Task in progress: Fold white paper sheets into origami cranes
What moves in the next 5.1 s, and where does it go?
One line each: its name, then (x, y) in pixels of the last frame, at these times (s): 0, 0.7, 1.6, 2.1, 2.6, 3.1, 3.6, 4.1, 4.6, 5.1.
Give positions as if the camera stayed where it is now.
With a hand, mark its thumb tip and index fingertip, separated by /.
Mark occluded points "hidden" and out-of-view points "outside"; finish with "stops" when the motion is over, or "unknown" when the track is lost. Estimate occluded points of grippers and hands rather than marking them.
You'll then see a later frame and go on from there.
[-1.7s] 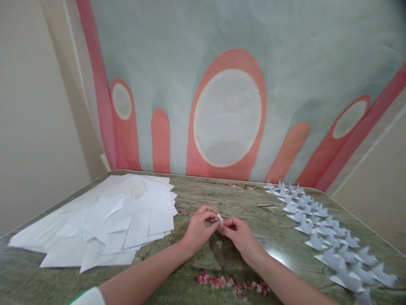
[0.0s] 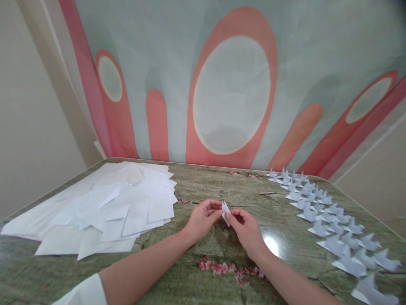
small white folded paper crane: (226, 213) (225, 214) (223, 213) (222, 211) (220, 205) (223, 206) (224, 216) (226, 215) (225, 216) (225, 219)
left hand: (224, 213)/(222, 207) (224, 215)/(223, 218) (223, 213)/(223, 221) (223, 210)/(223, 217) (221, 206)/(221, 213) (222, 206)/(223, 213) (224, 213)/(225, 218) stops
right hand: (227, 214)/(228, 217) (228, 215)/(229, 219) (226, 218)/(228, 222) (229, 220)/(225, 218) (229, 222)/(218, 208) (230, 223)/(218, 209) (228, 214)/(229, 208) (229, 213)/(227, 217) (227, 214)/(225, 218) (225, 215)/(224, 220)

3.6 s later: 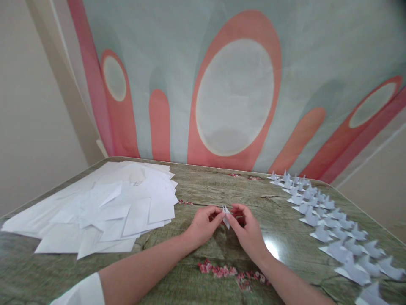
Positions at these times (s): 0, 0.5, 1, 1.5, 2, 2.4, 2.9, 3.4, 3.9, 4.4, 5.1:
right hand: (230, 216)/(230, 210) (230, 215)/(228, 219) (229, 216)/(227, 220) (227, 218)/(226, 223) (226, 218)/(226, 226) (226, 219)/(226, 226) stops

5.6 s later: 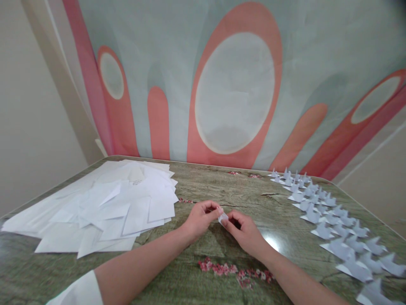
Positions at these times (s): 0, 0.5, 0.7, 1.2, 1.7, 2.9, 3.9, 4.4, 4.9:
small white folded paper crane: (223, 218) (226, 212) (224, 211) (222, 208) (228, 212) (225, 221) (225, 224) (224, 222) (224, 220)
left hand: (225, 212)/(222, 215) (228, 215)/(224, 211) (227, 213)/(223, 210) (224, 207)/(220, 204) (228, 220)/(234, 210) (231, 221)/(229, 225) (229, 219)/(230, 227) (228, 218)/(231, 224) (229, 216)/(231, 222)
right hand: (224, 220)/(226, 226) (226, 218)/(227, 225) (226, 219)/(228, 227) (226, 215)/(228, 226) (233, 214)/(228, 216) (232, 215)/(227, 210) (233, 217)/(229, 217) stops

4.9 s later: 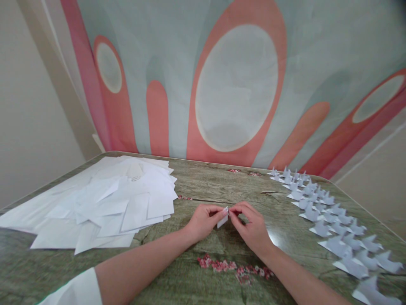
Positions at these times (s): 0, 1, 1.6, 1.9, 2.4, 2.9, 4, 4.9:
left hand: (228, 213)/(230, 219) (229, 212)/(230, 215) (229, 210)/(228, 217) (228, 210)/(227, 216) (228, 209)/(230, 211) (227, 210)/(231, 209) (224, 210)/(224, 200) (222, 221)/(230, 218)

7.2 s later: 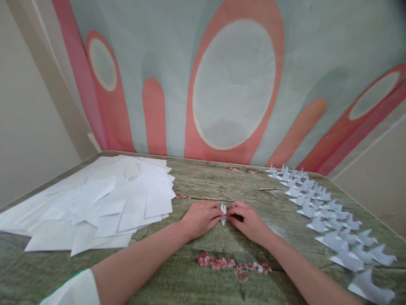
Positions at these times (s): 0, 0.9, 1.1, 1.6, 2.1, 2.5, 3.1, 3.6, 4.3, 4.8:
left hand: (223, 219)/(225, 218) (221, 214)/(221, 213) (222, 214)/(221, 214) (223, 215)/(222, 214) (224, 216)/(227, 213) (222, 216)/(227, 215) (217, 220)/(227, 213) (217, 219)/(226, 209) (219, 225)/(223, 215) (215, 220)/(226, 218)

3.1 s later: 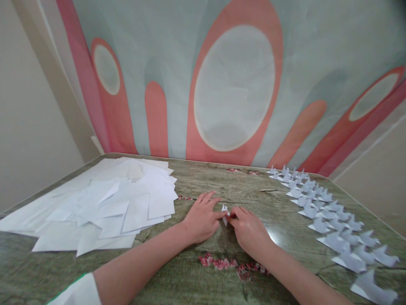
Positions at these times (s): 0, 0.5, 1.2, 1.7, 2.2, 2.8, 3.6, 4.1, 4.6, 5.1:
small white folded paper crane: (225, 214) (226, 214) (225, 213) (226, 214) (224, 213) (222, 215) (232, 221) (230, 224) stops
left hand: (218, 221)/(229, 214) (219, 220)/(228, 210) (221, 226)/(225, 216) (217, 221)/(227, 219) (221, 214)/(220, 204) (222, 220)/(225, 208) (232, 226)/(232, 218) (225, 230)/(228, 231) (228, 228)/(229, 230) (228, 225)/(227, 226)
right hand: (234, 223)/(227, 223) (234, 223)/(229, 226) (233, 222)/(229, 226) (233, 214)/(230, 214) (228, 215)/(230, 214) (229, 218)/(228, 214) (240, 225)/(236, 227) (236, 231)/(233, 234) (237, 230)/(232, 232) (236, 225)/(235, 231)

